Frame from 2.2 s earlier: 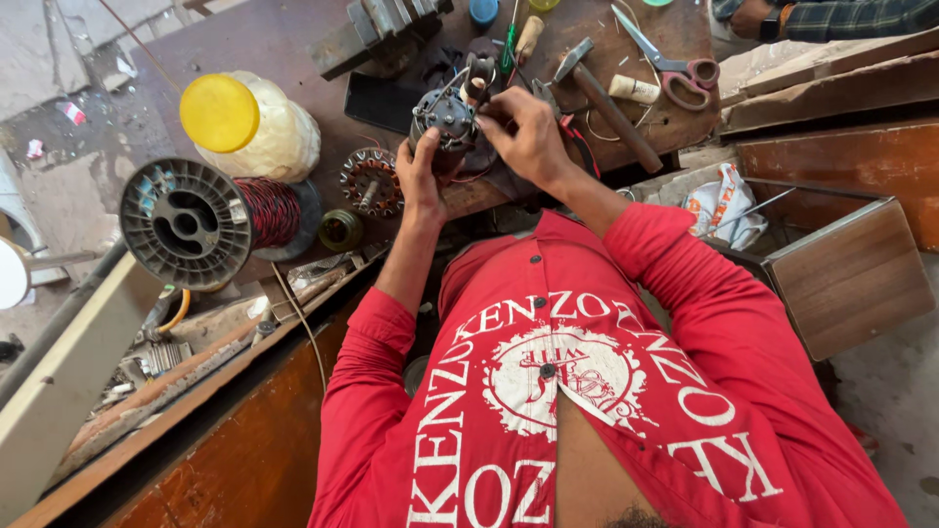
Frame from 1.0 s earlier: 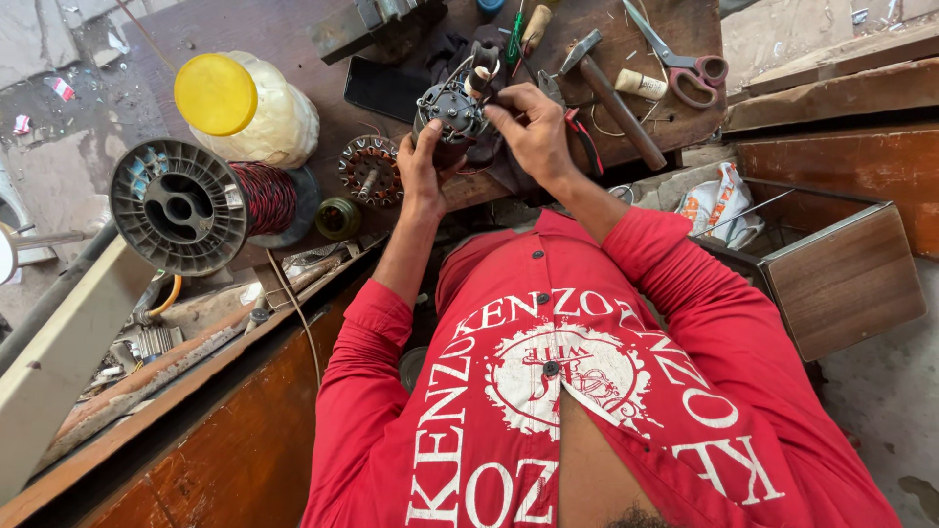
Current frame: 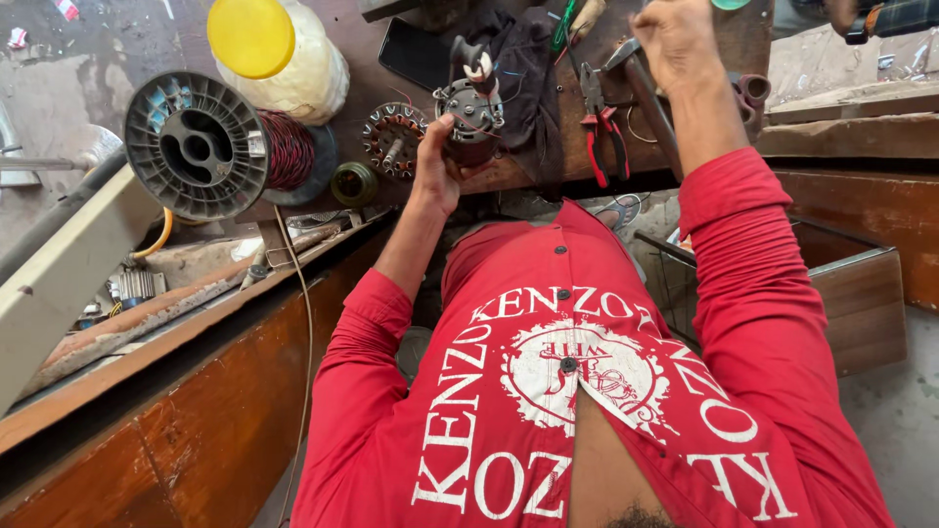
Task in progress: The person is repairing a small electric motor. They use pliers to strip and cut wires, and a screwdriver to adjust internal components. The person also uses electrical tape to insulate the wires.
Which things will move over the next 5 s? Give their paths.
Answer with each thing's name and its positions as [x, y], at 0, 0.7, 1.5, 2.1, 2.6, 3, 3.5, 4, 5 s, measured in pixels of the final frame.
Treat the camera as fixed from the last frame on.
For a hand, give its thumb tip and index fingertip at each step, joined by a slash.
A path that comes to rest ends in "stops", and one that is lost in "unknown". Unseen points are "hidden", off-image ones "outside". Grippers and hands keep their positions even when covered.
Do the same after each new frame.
small cylindrical electric motor: [469, 117] [485, 104] [484, 102] [487, 103] [481, 108] [467, 99] [474, 98] [484, 115] [485, 121]
black and white motor bracket with long bolts: [474, 65] [509, 44] [510, 40] [519, 41] [507, 53] [563, 83] [567, 86] [562, 129] [604, 122]
left hand: [446, 119]/[470, 115] [465, 100]/[480, 104] [465, 100]/[481, 106] [470, 98]/[483, 107] [464, 107]/[474, 109] [496, 112]/[449, 86] [500, 108]/[449, 89] [503, 137]/[452, 83] [504, 150]/[456, 92]

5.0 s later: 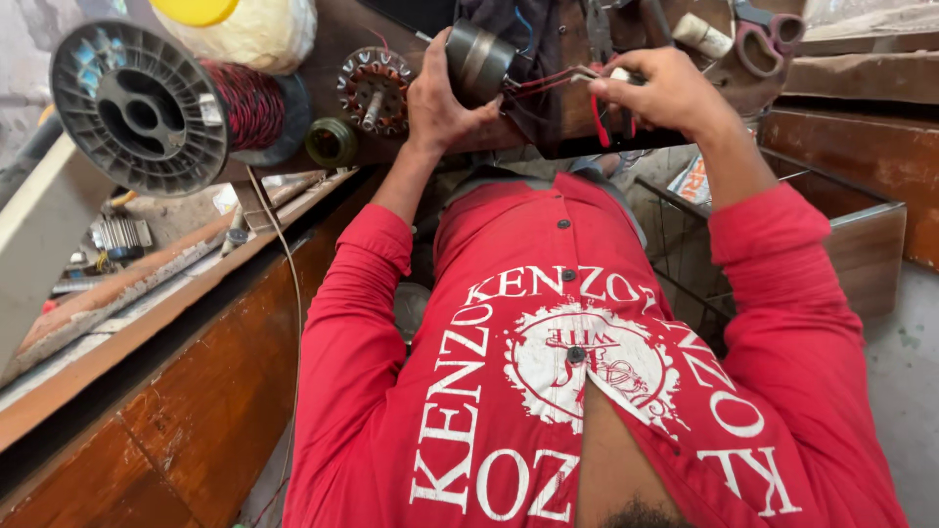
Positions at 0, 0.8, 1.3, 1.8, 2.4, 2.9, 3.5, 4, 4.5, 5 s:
small cylindrical electric motor: [478, 62] [474, 76] [479, 81] [474, 82] [495, 46] [502, 47] [495, 54] [495, 54] [473, 44] [477, 34]
black and white motor bracket with long bolts: [616, 78] [573, 100] [599, 79] [623, 18] [606, 22] stops
red-handled pliers: [602, 81] [602, 81] [602, 81] [602, 81] [608, 72] [582, 99] [569, 117] [562, 121] [583, 128] [575, 125]
left hand: [500, 96]/[445, 26] [519, 123]/[519, 116] [530, 115]/[520, 79] [499, 101]/[442, 46] [513, 79]/[463, 7] [515, 80]/[475, 6] [507, 93]/[470, 18] [509, 89]/[472, 14] [489, 73]/[431, 3] [502, 80]/outside
right hand: [602, 85]/[603, 95] [574, 81]/[569, 101] [586, 73]/[589, 78] [605, 8]/outside [600, 117]/[625, 75] [592, 151]/[587, 110] [599, 166]/[566, 151] [580, 175]/[553, 152] [593, 183]/[573, 143] [585, 180]/[553, 157]

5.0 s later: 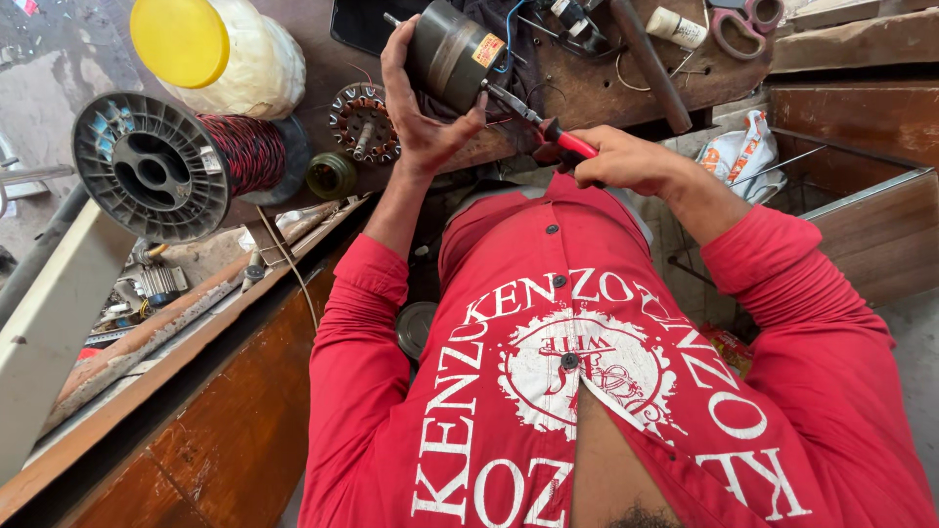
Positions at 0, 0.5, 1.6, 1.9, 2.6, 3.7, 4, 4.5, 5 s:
small cylindrical electric motor: [450, 56] [446, 51] [440, 59] [440, 62] [431, 50] [456, 62] [475, 74] [469, 77] [480, 76]
red-handled pliers: [544, 128] [542, 118] [555, 98] [555, 96] [520, 123] [573, 104] [545, 132] [557, 102] [595, 82]
left hand: [482, 95]/[404, 25] [482, 94]/[399, 21] [469, 95]/[391, 36] [474, 99]/[392, 37] [458, 62]/[386, 26] [484, 79]/[413, 33] [492, 105]/[441, 40] [494, 95]/[434, 41] [507, 84]/[449, 43]
right hand: [580, 181]/[546, 162] [570, 162]/[560, 138] [584, 143]/[562, 115] [580, 141]/[567, 114] [562, 164]/[547, 123] [597, 145]/[584, 116] [581, 184]/[545, 157] [587, 136]/[577, 106] [601, 116]/[616, 92]

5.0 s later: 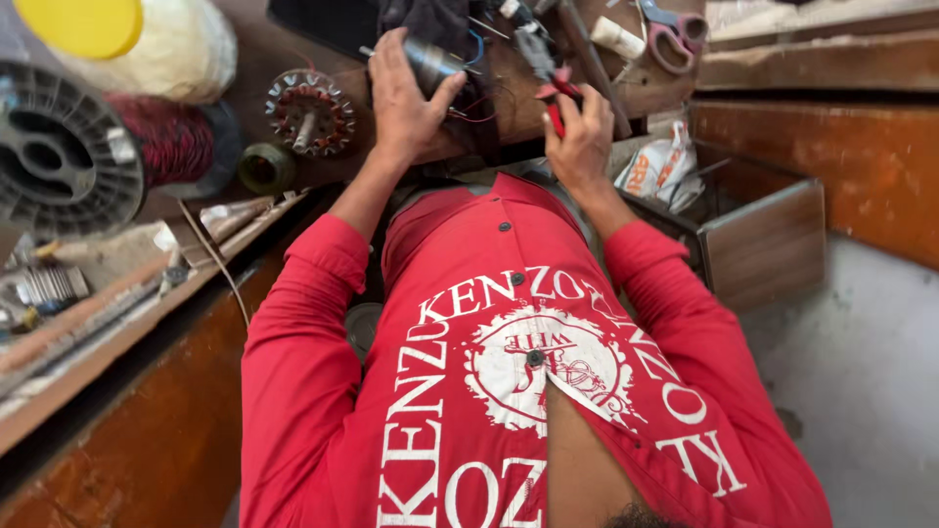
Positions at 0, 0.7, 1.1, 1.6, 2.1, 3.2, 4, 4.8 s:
red-handled pliers: [553, 84] outside stops
left hand: [462, 79]/[403, 31] [452, 58]/[406, 18] stops
right hand: [552, 118]/[567, 95] [472, 64]/[473, 58] [480, 80]/[480, 66] [493, 63]/[485, 42] [491, 71]/[483, 66] [479, 53]/[477, 51] [475, 59]/[472, 56] [476, 63]/[475, 56]

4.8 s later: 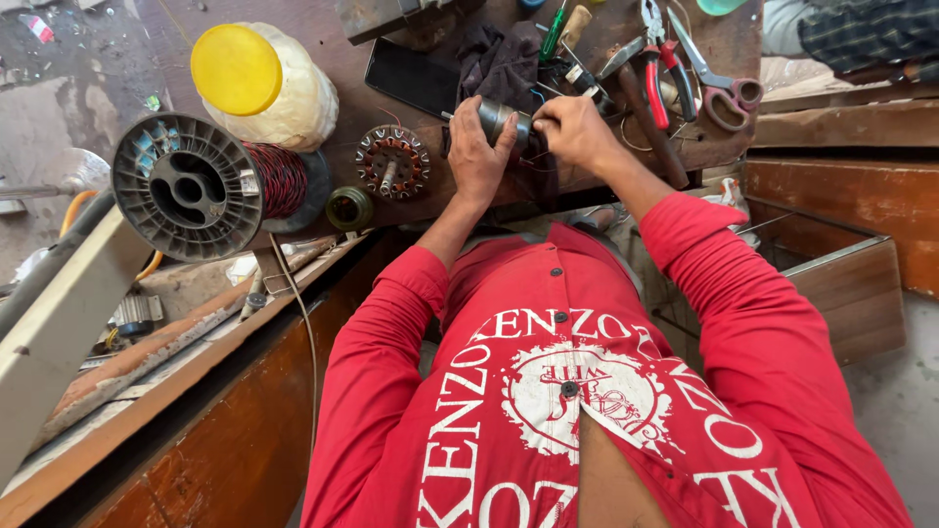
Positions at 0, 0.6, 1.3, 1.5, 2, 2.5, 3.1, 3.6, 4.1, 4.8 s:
right hand: [536, 124]/[535, 118] [543, 126]/[546, 118] [552, 129]/[550, 119] [562, 118]/[558, 118] [565, 111]/[556, 116] [563, 112]/[552, 109] [541, 112]/[538, 121] [545, 123]/[540, 118] stops

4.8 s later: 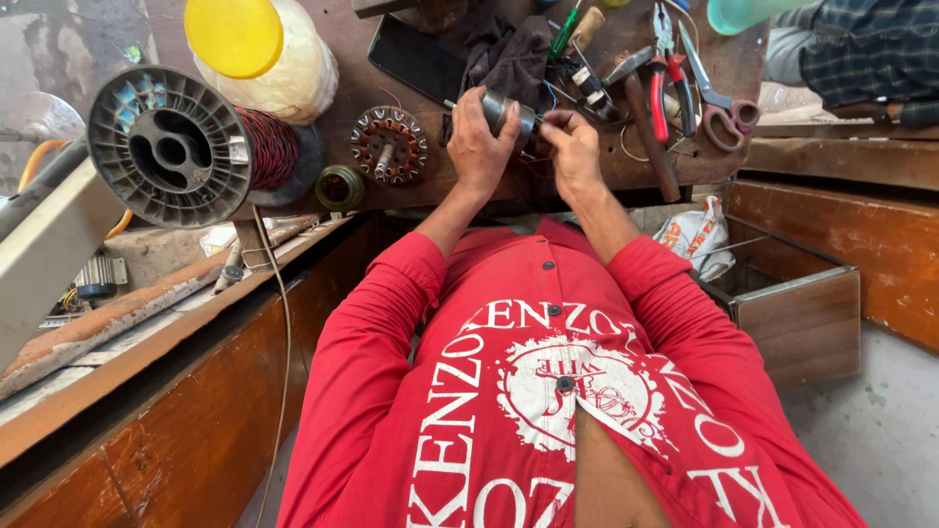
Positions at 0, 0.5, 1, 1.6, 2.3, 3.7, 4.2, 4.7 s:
small cylindrical electric motor: [508, 117] [508, 118] [510, 119] [508, 117] [505, 115] [490, 129] [485, 139] [485, 139]
green plastic bottle: [745, 13] [745, 13] [745, 13] [745, 13] [745, 13] outside [847, 39] [626, 265]
left hand: [517, 108]/[482, 88] [518, 107]/[485, 87] [516, 106]/[484, 84] [517, 106]/[482, 84] [516, 105]/[481, 85] [506, 148]/[458, 99] [516, 179]/[463, 161] [497, 250]/[503, 214]
right hand: [548, 115]/[546, 111] [549, 113]/[547, 115] [546, 114]/[545, 114] [552, 111]/[541, 119] [552, 103]/[548, 106] outside outside [611, 233]/[646, 158]

